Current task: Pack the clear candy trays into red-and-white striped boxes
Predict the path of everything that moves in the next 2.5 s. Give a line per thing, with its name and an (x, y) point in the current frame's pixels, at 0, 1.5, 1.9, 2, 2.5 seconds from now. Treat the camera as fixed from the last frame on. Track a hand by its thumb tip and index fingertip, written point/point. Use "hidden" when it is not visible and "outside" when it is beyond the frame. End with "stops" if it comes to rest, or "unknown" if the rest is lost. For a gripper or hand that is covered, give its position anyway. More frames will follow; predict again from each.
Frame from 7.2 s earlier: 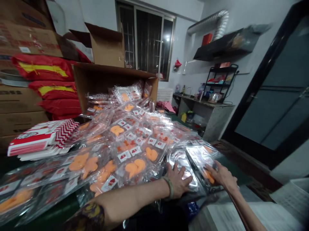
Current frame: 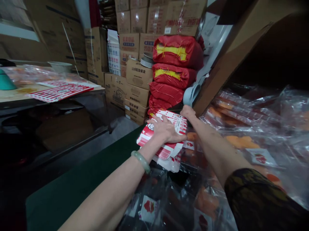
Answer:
red-and-white striped box: (162, 130) (167, 129) (170, 121) (173, 110) (172, 111)
left hand: (189, 137)/(167, 120) (172, 146)/(169, 122) (173, 127)/(172, 115) (169, 111)/(169, 108) (172, 120)/(159, 99)

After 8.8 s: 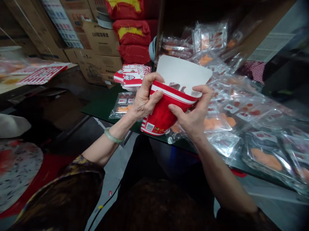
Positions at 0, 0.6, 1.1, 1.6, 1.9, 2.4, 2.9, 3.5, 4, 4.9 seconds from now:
red-and-white striped box: (171, 103) (153, 103) (153, 101) (151, 103) (150, 104) (148, 106) (150, 106) (152, 109) (152, 109) (148, 105)
left hand: (162, 93)/(161, 81) (138, 84)/(145, 92) (143, 81)/(145, 79) (142, 82)/(142, 82) (141, 83)/(140, 87) (143, 88)/(141, 89) (149, 93)/(143, 82) (148, 97)/(143, 94) (149, 97)/(143, 94) (143, 98)/(137, 83)
right hand: (169, 105)/(192, 86) (174, 92)/(168, 97) (171, 90)/(168, 82) (173, 91)/(163, 89) (170, 88)/(161, 89) (157, 98)/(157, 98) (159, 103)/(158, 98) (161, 111)/(163, 110) (159, 109)/(165, 109) (159, 94)/(166, 103)

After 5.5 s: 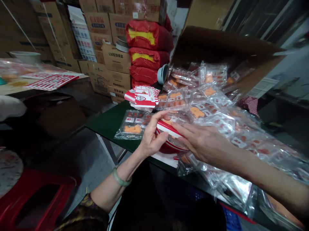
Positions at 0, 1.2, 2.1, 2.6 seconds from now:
red-and-white striped box: (168, 141) (170, 138) (166, 136) (174, 135)
left hand: (169, 134)/(167, 114) (177, 129)/(182, 125) (177, 124)/(188, 129) (173, 136)/(182, 127)
right hand: (179, 138)/(173, 129) (189, 137)/(194, 130) (182, 132)/(191, 116) (189, 131)/(191, 121)

